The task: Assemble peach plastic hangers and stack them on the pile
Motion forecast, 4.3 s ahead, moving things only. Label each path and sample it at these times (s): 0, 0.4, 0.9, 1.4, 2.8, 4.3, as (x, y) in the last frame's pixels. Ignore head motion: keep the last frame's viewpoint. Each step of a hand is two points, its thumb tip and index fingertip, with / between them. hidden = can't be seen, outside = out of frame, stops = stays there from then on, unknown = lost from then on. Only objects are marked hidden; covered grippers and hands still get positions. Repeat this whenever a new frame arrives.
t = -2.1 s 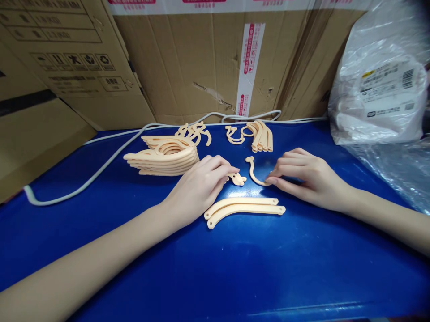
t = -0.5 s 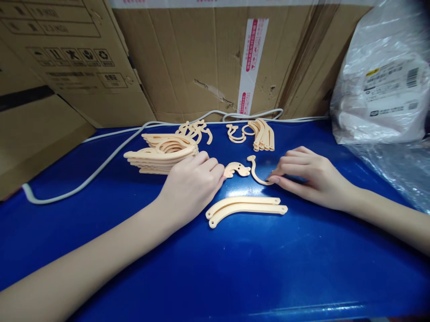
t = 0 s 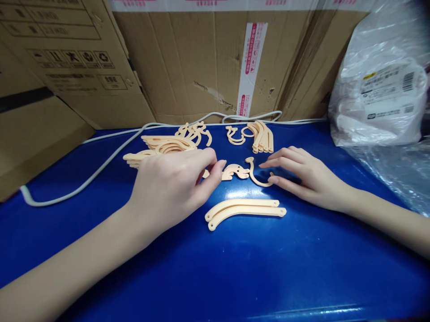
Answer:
peach plastic hanger hook: (253, 176) (253, 176) (265, 178) (272, 183) (289, 150) (284, 158)
peach plastic hanger arm: (245, 211) (245, 211) (245, 211) (247, 211) (263, 200) (225, 184)
left hand: (218, 163)/(206, 176) (225, 172)/(205, 191) (226, 176)/(206, 194) (234, 209)/(211, 218) (240, 213)/(223, 215) (237, 189)/(219, 200)
right hand: (272, 179)/(260, 172) (270, 182)/(251, 163) (278, 169)/(262, 165) (283, 170)/(266, 169) (283, 164)/(282, 172) (278, 174)/(278, 178)

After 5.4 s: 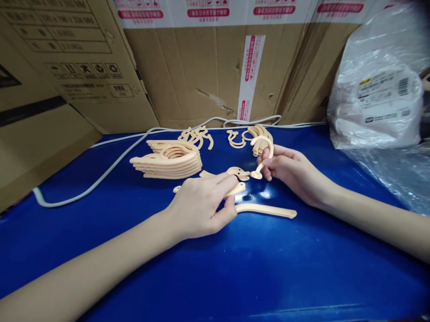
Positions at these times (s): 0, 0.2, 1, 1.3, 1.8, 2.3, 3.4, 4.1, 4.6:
peach plastic hanger hook: (269, 146) (270, 149) (262, 159) (261, 162) (263, 162) (267, 160) (264, 165) (251, 156) (234, 154)
peach plastic hanger arm: (232, 191) (234, 187) (240, 188) (242, 191) (241, 192) (243, 192) (216, 193) (211, 206) (207, 217)
peach plastic hanger arm: (261, 208) (261, 208) (261, 208) (261, 208) (261, 208) (261, 208) (261, 208) (253, 213) (254, 198)
left hand: (232, 196)/(232, 198) (234, 192)/(232, 196) (246, 197)/(246, 184) (243, 197)/(246, 186) (240, 198)/(243, 188) (240, 199)/(241, 191) (232, 201)/(240, 198) (245, 194)/(239, 199) (243, 184)/(237, 185)
right hand: (262, 161)/(264, 160) (261, 163)/(262, 162) (261, 171)/(252, 146) (260, 174)/(250, 149) (260, 177)/(255, 154) (261, 175)/(254, 150) (257, 179)/(250, 156) (249, 225)/(245, 208) (267, 196)/(253, 199)

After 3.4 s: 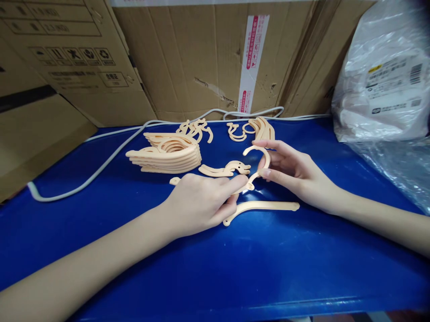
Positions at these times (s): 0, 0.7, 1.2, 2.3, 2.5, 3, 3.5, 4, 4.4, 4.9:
peach plastic hanger hook: (266, 156) (253, 146) (234, 144) (243, 150) (245, 154) (245, 150) (247, 151) (249, 153) stops
peach plastic hanger arm: (215, 186) (210, 199) (205, 211) (206, 211) (206, 213) (212, 210) (210, 211) (211, 209) stops
peach plastic hanger arm: (261, 205) (254, 206) (255, 190) (255, 182) (255, 185) (251, 192) stops
left hand: (232, 194)/(241, 191) (246, 186)/(239, 192) (244, 176)/(238, 177) (244, 180)/(251, 173) (244, 186)/(246, 183) (247, 189)/(240, 186) (246, 189)/(243, 187) (244, 190)/(242, 189) (242, 191)/(241, 191) (239, 192)/(240, 195)
right hand: (259, 171)/(251, 146) (250, 219)/(245, 202) (269, 189)/(254, 191) (256, 190)/(255, 182) (255, 191)/(256, 183) (255, 198)/(252, 187) (255, 200)/(256, 191) (255, 201)/(257, 194) stops

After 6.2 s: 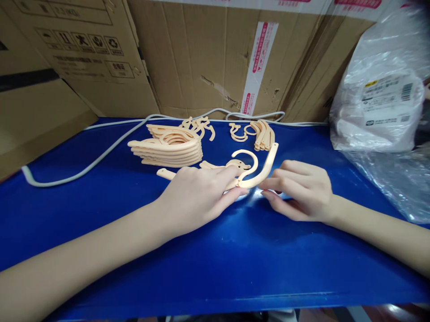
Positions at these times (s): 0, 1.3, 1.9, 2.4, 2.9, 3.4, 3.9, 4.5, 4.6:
peach plastic hanger hook: (254, 159) (251, 161) (255, 165) (257, 164) (258, 168) (258, 167) (260, 162) (263, 154) (266, 153)
peach plastic hanger arm: (198, 185) (250, 197) (255, 185) (257, 180) (255, 177) (257, 176) (250, 172) stops
peach plastic hanger arm: (266, 169) (252, 148) (251, 154) (254, 154) (256, 159) (256, 160) (250, 158) (267, 142) (270, 141)
left hand: (242, 190)/(237, 173) (245, 203)/(236, 198) (241, 196)/(252, 175) (245, 203)/(245, 168) (222, 181)/(226, 175) (217, 176)/(224, 173) (218, 175)/(224, 175) (224, 162)/(236, 154) (225, 161)/(238, 151)
right hand: (264, 191)/(260, 191) (269, 171)/(261, 169) (270, 162)/(264, 169) (269, 161)/(268, 161) (263, 163)/(257, 161) (264, 162)/(256, 161) (252, 176)/(251, 175) (259, 176)/(256, 173) (260, 176)/(255, 172)

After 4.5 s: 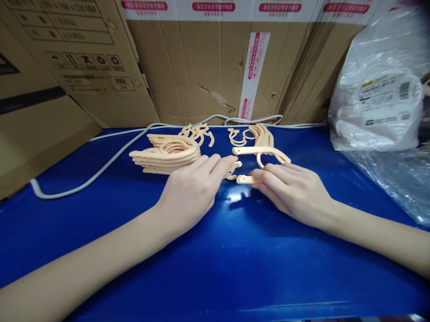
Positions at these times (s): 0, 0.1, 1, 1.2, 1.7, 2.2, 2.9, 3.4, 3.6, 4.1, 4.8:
peach plastic hanger hook: (259, 161) (262, 160) (265, 158) (268, 156) (270, 157) (265, 161) (260, 164) (256, 169) (255, 169) (255, 169) (254, 166)
peach plastic hanger arm: (249, 180) (248, 180) (250, 177) (250, 176) (252, 182) (251, 187) (249, 189) (248, 191) (247, 192) (249, 189) (251, 193)
peach plastic hanger arm: (262, 149) (265, 148) (271, 149) (276, 147) (278, 145) (275, 149) (268, 154) (263, 160) (263, 160) (262, 162) (260, 158)
small peach plastic clip: (232, 167) (232, 165) (232, 173) (232, 173) (236, 178) (233, 184) (235, 188) (233, 191) (233, 191) (235, 190) hidden
left hand: (220, 171)/(232, 162) (221, 170)/(234, 159) (232, 177)/(227, 179) (232, 176)/(226, 180) (232, 182)/(227, 191) (234, 192)/(224, 189) (226, 187)/(222, 189) (232, 191)/(221, 186) (231, 193)/(218, 189) (232, 191)/(219, 192) (240, 198)/(226, 198)
right hand: (256, 183)/(253, 180) (257, 183)/(252, 179) (256, 183)/(251, 179) (256, 183)/(253, 178) (257, 186)/(255, 180) (253, 191)/(248, 180) (252, 194)/(250, 188) (251, 197)/(251, 193) (250, 198)/(252, 194) (251, 195)/(252, 193) (250, 199)/(251, 194)

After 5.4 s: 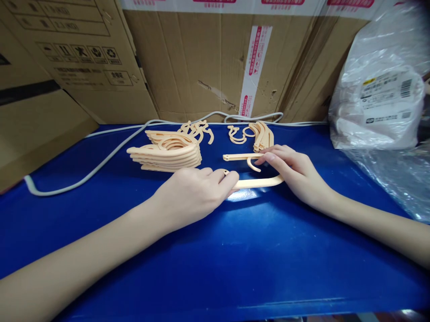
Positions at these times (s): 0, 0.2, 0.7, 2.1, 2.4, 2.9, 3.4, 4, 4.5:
peach plastic hanger hook: (250, 163) (252, 164) (246, 152) (243, 157) hidden hidden hidden (256, 234) (253, 214)
peach plastic hanger arm: (255, 183) (255, 189) (244, 217) (249, 207) (253, 202) (255, 205) (270, 233) (237, 239) (234, 236)
peach plastic hanger arm: (251, 156) (252, 155) (255, 146) (249, 149) (240, 170) (244, 177) (264, 203) (260, 217) (259, 214)
small peach plastic clip: hidden hidden (219, 224) hidden hidden hidden hidden hidden (233, 196)
small peach plastic clip: (222, 171) (222, 171) (222, 171) (222, 171) (222, 171) (222, 171) (215, 174) (242, 166) (250, 172)
left hand: (231, 184)/(222, 183) (233, 188)/(223, 189) (235, 193)/(241, 191) (239, 218)/(233, 210) (238, 203)/(240, 199) (240, 208)/(245, 202) (246, 243)/(251, 236) (237, 203)/(236, 209) (240, 207)/(226, 196)
right hand: (266, 157)/(256, 167) (263, 162)/(253, 169) (259, 165)/(250, 165) (261, 168)/(249, 168) (262, 182)/(246, 184) (258, 190)/(244, 192) (257, 188)/(232, 179) (273, 159)/(263, 171) (270, 154)/(279, 149)

